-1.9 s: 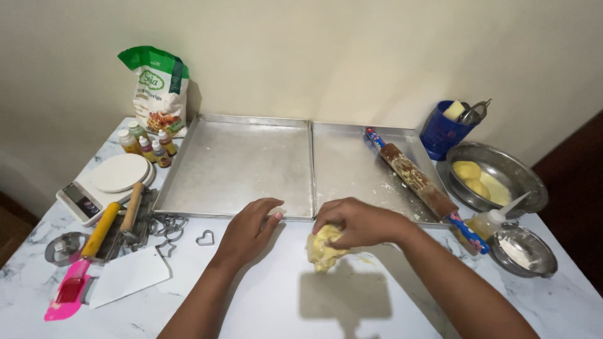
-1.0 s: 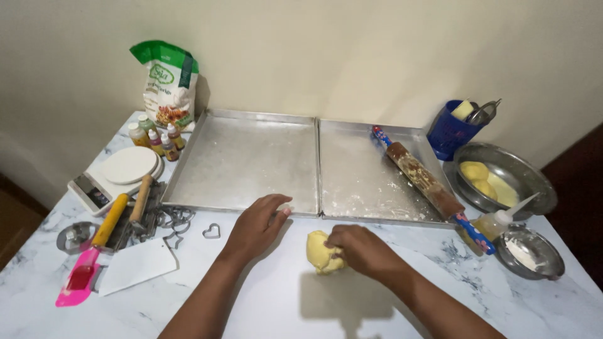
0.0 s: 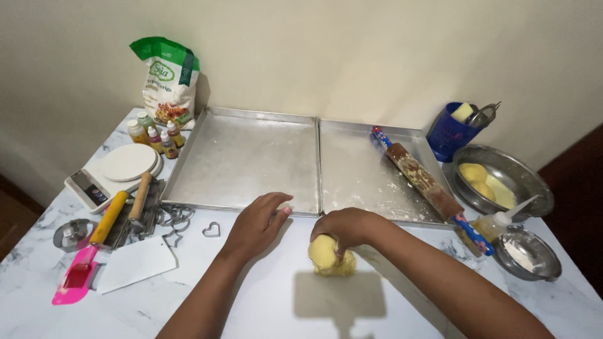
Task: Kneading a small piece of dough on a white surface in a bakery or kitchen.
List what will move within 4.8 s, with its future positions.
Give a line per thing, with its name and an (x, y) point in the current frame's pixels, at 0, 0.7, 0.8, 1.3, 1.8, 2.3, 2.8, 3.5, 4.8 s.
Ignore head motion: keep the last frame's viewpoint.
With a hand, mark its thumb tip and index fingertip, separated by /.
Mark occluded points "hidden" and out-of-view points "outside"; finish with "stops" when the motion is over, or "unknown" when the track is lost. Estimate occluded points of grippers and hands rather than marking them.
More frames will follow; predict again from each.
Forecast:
left hand: (289, 209)/(290, 198) (290, 210)/(290, 200) (289, 211)/(289, 201) (289, 216)/(289, 205) (285, 216)/(284, 202) (274, 227)/(271, 216) (272, 227)/(271, 218) (278, 225)/(277, 215) (293, 215)/(295, 203)
right hand: (343, 260)/(314, 242) (336, 257)/(320, 245) (342, 256)/(317, 244) (391, 261)/(366, 236) (529, 252)/(519, 244) (522, 270)/(507, 252) (522, 260)/(506, 246) (529, 251)/(513, 241) (390, 235)/(376, 228)

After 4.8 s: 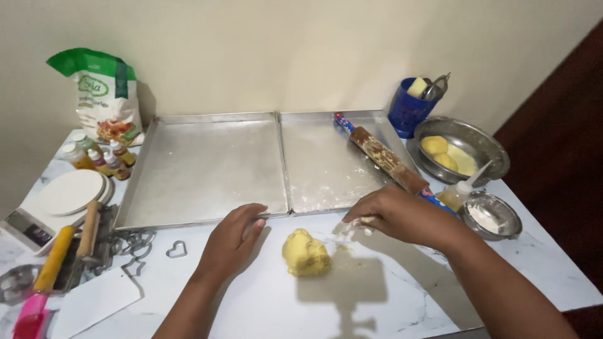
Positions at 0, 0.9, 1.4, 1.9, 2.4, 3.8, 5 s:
small lump of yellow dough: (305, 253) (307, 258) (300, 270) (305, 265) (306, 269) (343, 254) (334, 255)
right hand: (358, 227)/(344, 222) (306, 248)/(293, 241) (309, 277)/(289, 261) (315, 275)/(297, 259) (317, 274)/(304, 264) (359, 256)/(341, 236) (357, 259)/(328, 255)

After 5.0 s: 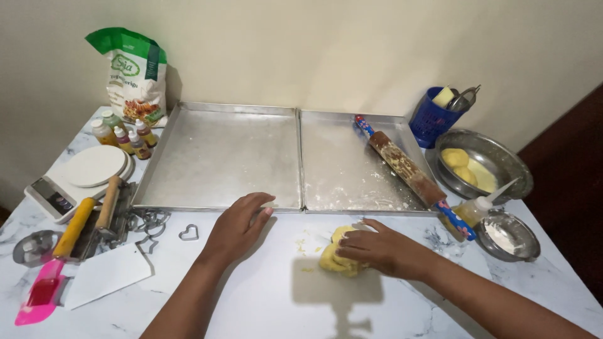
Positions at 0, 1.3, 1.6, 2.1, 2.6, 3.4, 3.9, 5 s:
small lump of yellow dough: (341, 252) (335, 253) (334, 256) (332, 257) (334, 254) (365, 247) (379, 250) (331, 252)
right hand: (365, 258)/(337, 251) (349, 261)/(316, 241) (352, 266)/(318, 246) (345, 249)/(331, 247) (357, 252)/(331, 243) (372, 262)/(350, 239) (397, 265)/(374, 236) (343, 250)/(329, 221)

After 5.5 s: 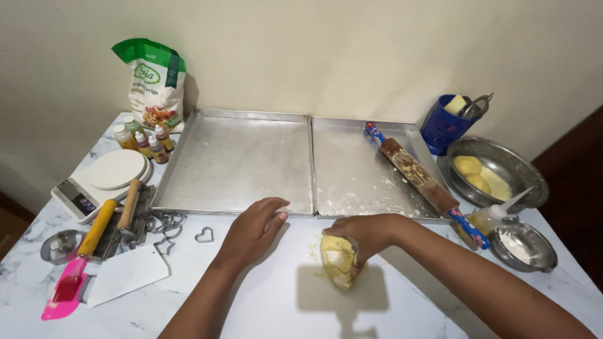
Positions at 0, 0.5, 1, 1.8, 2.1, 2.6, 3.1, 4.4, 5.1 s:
small lump of yellow dough: (338, 260) (336, 262) (333, 266) (338, 267) (337, 269) (335, 272) (329, 267) (331, 259) (322, 270)
right hand: (360, 275)/(325, 238) (343, 274)/(324, 247) (336, 274)/(330, 252) (338, 262)/(316, 248) (335, 264)/(319, 251) (330, 254)/(321, 254) (334, 301)/(333, 245) (344, 269)/(329, 250) (328, 284)/(317, 252)

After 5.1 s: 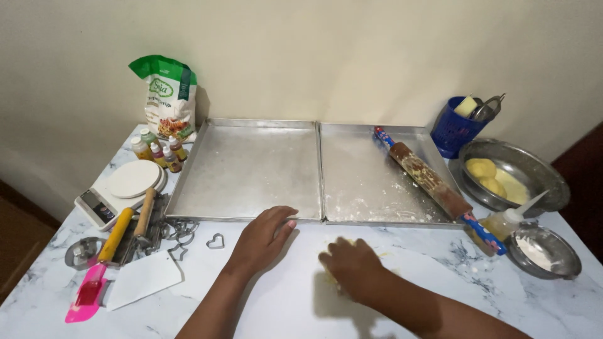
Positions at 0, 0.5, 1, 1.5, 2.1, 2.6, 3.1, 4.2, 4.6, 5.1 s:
small lump of yellow dough: (334, 278) (332, 281) (380, 265) (390, 273) (357, 275) (327, 261) (334, 266) (321, 283) (331, 259) (340, 247)
right hand: (340, 291)/(328, 259) (343, 288)/(328, 263) (395, 286)/(365, 256) (420, 290)/(396, 271) (376, 287)/(368, 280) (346, 277)/(337, 269) (345, 255)/(340, 240) (327, 272)/(319, 274) (335, 290)/(325, 274) (327, 287)/(320, 282)

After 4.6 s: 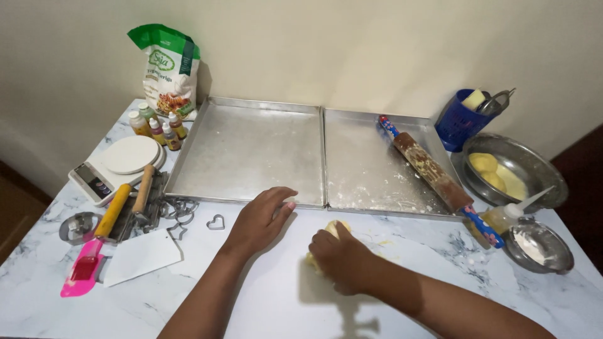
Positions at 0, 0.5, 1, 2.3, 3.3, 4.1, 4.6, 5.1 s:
small lump of yellow dough: (328, 243) (337, 231) (358, 239) (319, 242) (317, 241) (319, 245) (321, 247) (362, 248)
right hand: (330, 273)/(321, 257) (322, 270)/(316, 265) (377, 267)/(354, 244) (341, 254)/(318, 237) (333, 236)/(306, 227) (306, 255)/(294, 239) (325, 251)/(318, 245) (385, 254)/(368, 241)

